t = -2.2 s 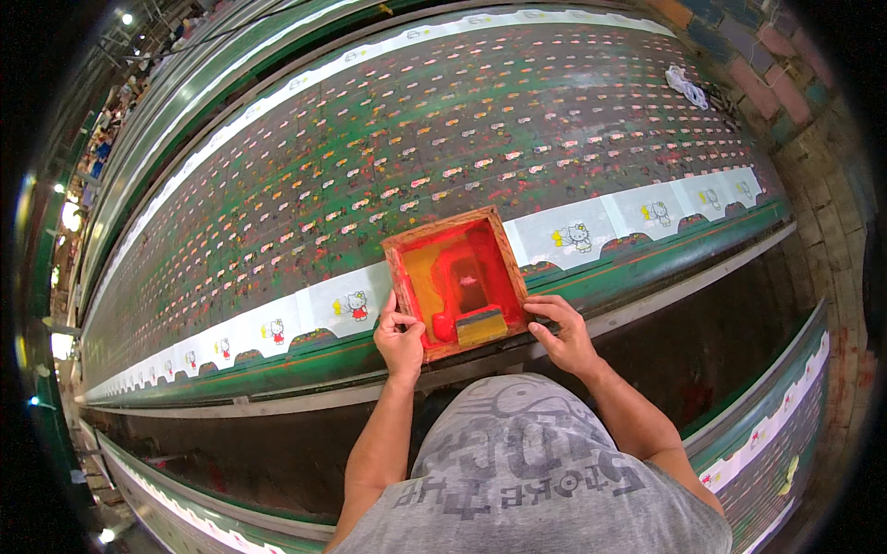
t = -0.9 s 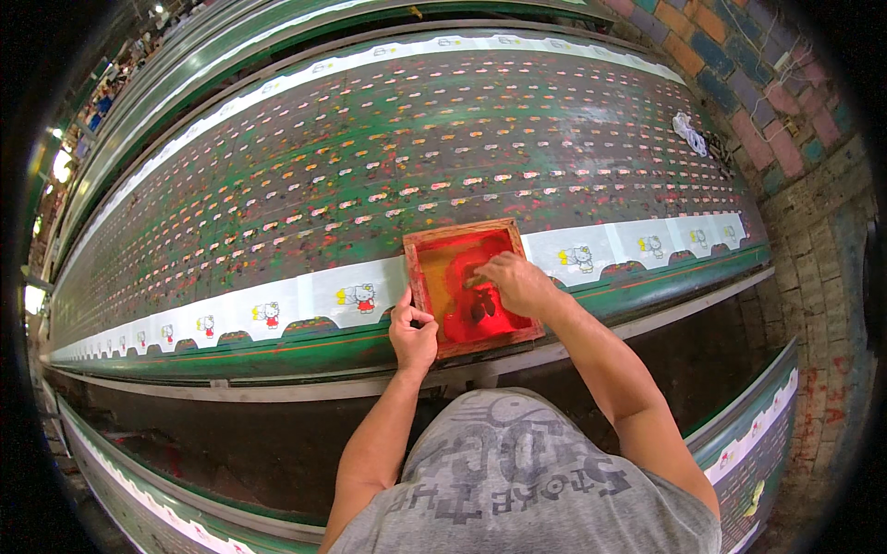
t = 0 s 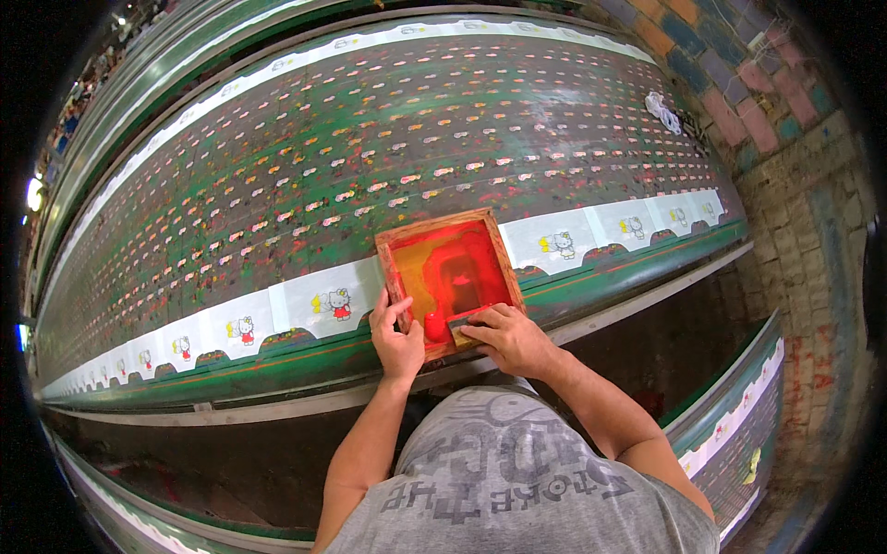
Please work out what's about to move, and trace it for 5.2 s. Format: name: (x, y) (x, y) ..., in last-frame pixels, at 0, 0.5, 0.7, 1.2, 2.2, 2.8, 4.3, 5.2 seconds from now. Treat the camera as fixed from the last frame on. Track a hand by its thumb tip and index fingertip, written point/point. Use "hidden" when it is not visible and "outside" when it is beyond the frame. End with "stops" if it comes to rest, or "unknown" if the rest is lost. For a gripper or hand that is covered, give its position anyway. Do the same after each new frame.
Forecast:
wooden screen-printing frame with red ink: (450, 284) (491, 270) (533, 259) (552, 255) (541, 257) (545, 260) (627, 236) (613, 239)
small wooden squeegee: (470, 331) (521, 313) (563, 299) (578, 294) (580, 264) (574, 267) (651, 269) (659, 263)
left hand: (412, 321)/(410, 304) (447, 311)/(450, 304) (490, 298)/(494, 291) (506, 294)/(505, 291) (506, 294)/(503, 283) (514, 294)/(515, 296) (591, 269)/(594, 269) (588, 270)/(591, 270)
right hand: (485, 348)/(465, 330) (555, 316)/(554, 296) (592, 304)/(590, 286) (615, 299)/(613, 281) (589, 272)/(570, 265) (581, 279)/(561, 265) (674, 278)/(672, 261) (659, 276)/(654, 262)

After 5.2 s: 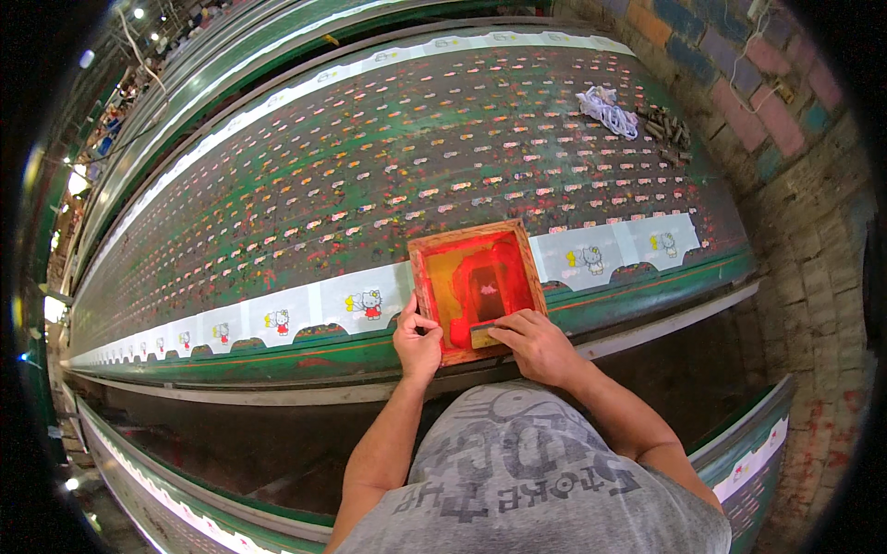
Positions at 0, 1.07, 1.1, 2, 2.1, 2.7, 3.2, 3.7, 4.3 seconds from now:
wooden screen-printing frame with red ink: (478, 291) (485, 286) (490, 284) (484, 282) (487, 280) (493, 280) (486, 277) (490, 283) (496, 278)
left hand: (436, 327)/(433, 328) (446, 321)/(442, 323) (449, 319)/(445, 321) (455, 309)/(452, 309) (455, 307)/(453, 307) (462, 298)/(461, 296) (455, 299)/(456, 289) (464, 304)/(464, 296) (464, 301)/(463, 294)

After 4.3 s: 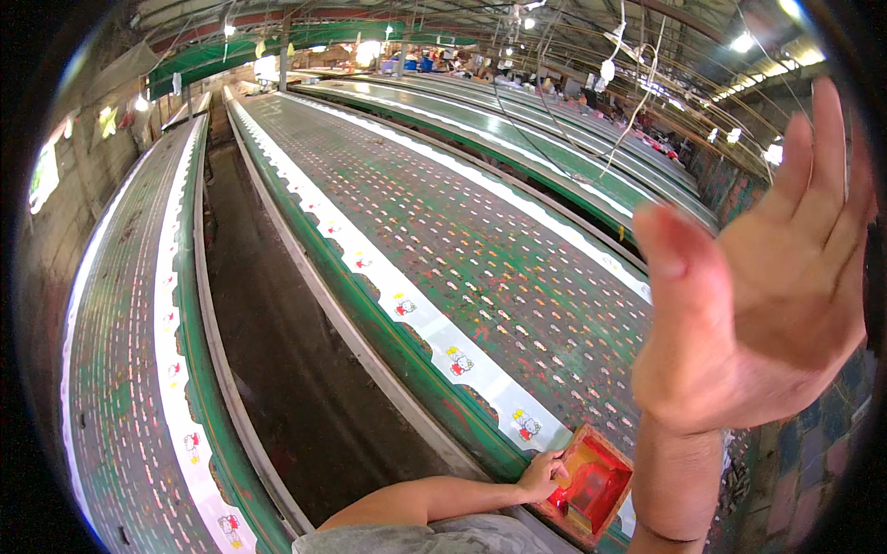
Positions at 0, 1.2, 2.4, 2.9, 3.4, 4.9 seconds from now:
left hand: (555, 479)/(560, 475) (558, 474)/(567, 462) (556, 478)/(562, 472) (554, 478)/(560, 472) (554, 477)/(559, 470) (537, 474)/(549, 468)
right hand: (673, 245)/(812, 158) (582, 413)/(673, 369) unknown

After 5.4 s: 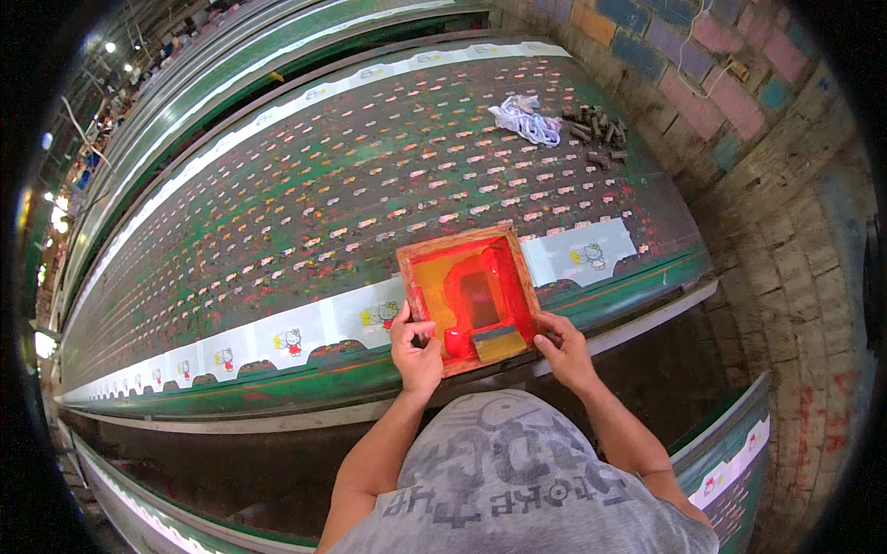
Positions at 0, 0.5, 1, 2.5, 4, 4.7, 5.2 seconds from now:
wooden screen-printing frame with red ink: (470, 299) (495, 293) (482, 297) (493, 296) (582, 267) (572, 271) (573, 270)
small wooden squeegee: (498, 343) (514, 336) (507, 340) (498, 263) (593, 309) (598, 309) (587, 281)
left hand: (429, 336)/(431, 327) (449, 334)/(445, 322) (444, 339)/(437, 328) (456, 335)/(452, 336) (544, 302)/(546, 293) (541, 312)/(540, 307) (543, 308)/(542, 304)
right hand: (537, 339)/(535, 315) (561, 334)/(558, 316) (532, 359)/(521, 346) (513, 268)/(493, 257) (640, 300)/(638, 275) (626, 316)/(616, 302) (614, 278)/(597, 271)

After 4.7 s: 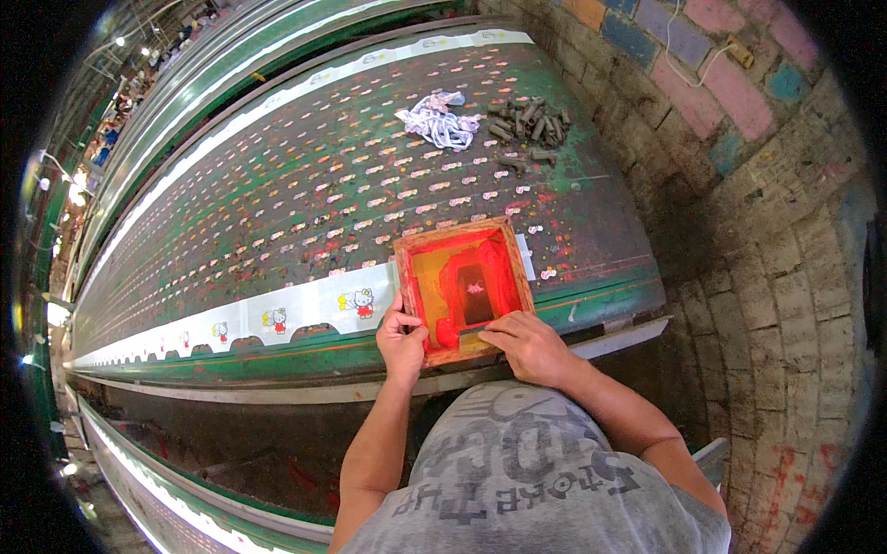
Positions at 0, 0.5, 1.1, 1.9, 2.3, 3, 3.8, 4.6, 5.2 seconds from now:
wooden screen-printing frame with red ink: (464, 291) (464, 291) (469, 283) (471, 279) (546, 236) (614, 230) (673, 203) (625, 139) (596, 134)
small wooden squeegee: (478, 339) (475, 305) (477, 309) (497, 329) (576, 288) (642, 278) (704, 238) (663, 167) (636, 158)
left hand: (423, 331)/(416, 327) (426, 328)/(421, 325) (433, 321)/(429, 319) (446, 313)/(438, 310) (508, 285)/(497, 280) (585, 281)/(575, 276) (666, 251)/(663, 252) (625, 184)/(617, 182) (600, 179)/(591, 180)
right hand: (501, 354)/(486, 338) (498, 307)/(477, 297) (498, 315)/(468, 304) (515, 344)/(503, 321) (639, 263)/(633, 242) (689, 252)/(680, 246) (705, 190)/(696, 179) (672, 105)/(663, 92) (642, 96)/(632, 85)

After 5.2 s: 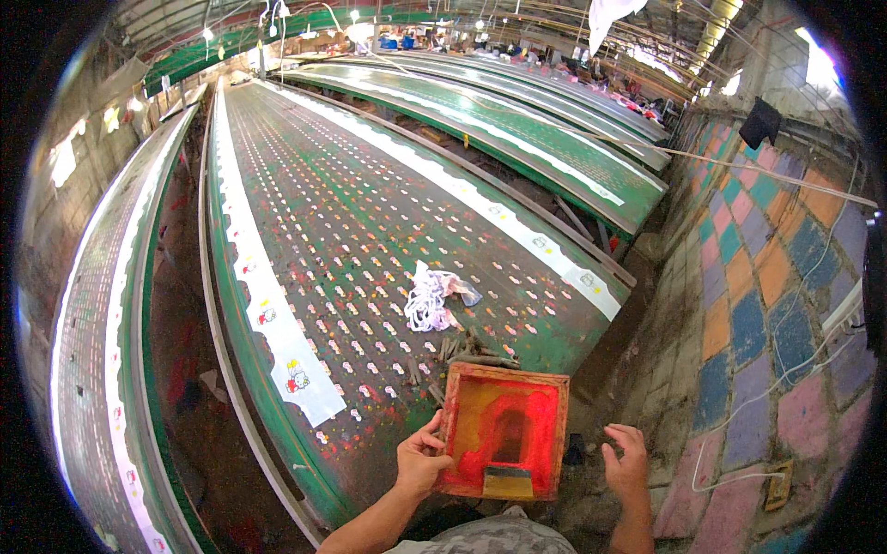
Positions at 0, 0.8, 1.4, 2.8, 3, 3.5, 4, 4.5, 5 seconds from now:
wooden screen-printing frame with red ink: (503, 431) (542, 400) (584, 358) (617, 271) (612, 268) (609, 258) (642, 309) (627, 326) (586, 291)
small wooden squeegee: (507, 483) (558, 445) (599, 400) (638, 296) (635, 292) (631, 271) (652, 297) (631, 303) (592, 271)
left hand: (454, 458)/(438, 447) (506, 440)/(493, 432) (561, 398)/(549, 388) (627, 296)/(611, 288) (627, 295)/(605, 283) (632, 289)/(624, 287) (671, 326)/(672, 340) (652, 336)/(654, 338) (610, 302)/(612, 300)
right hand: (605, 450)/(609, 432) (655, 353)/(655, 340) (703, 299)/(704, 290) (656, 258)/(651, 254) (646, 252)/(638, 249) (621, 248)/(605, 246) (629, 278)/(620, 285) (611, 288)/(599, 297) (570, 261)/(560, 265)

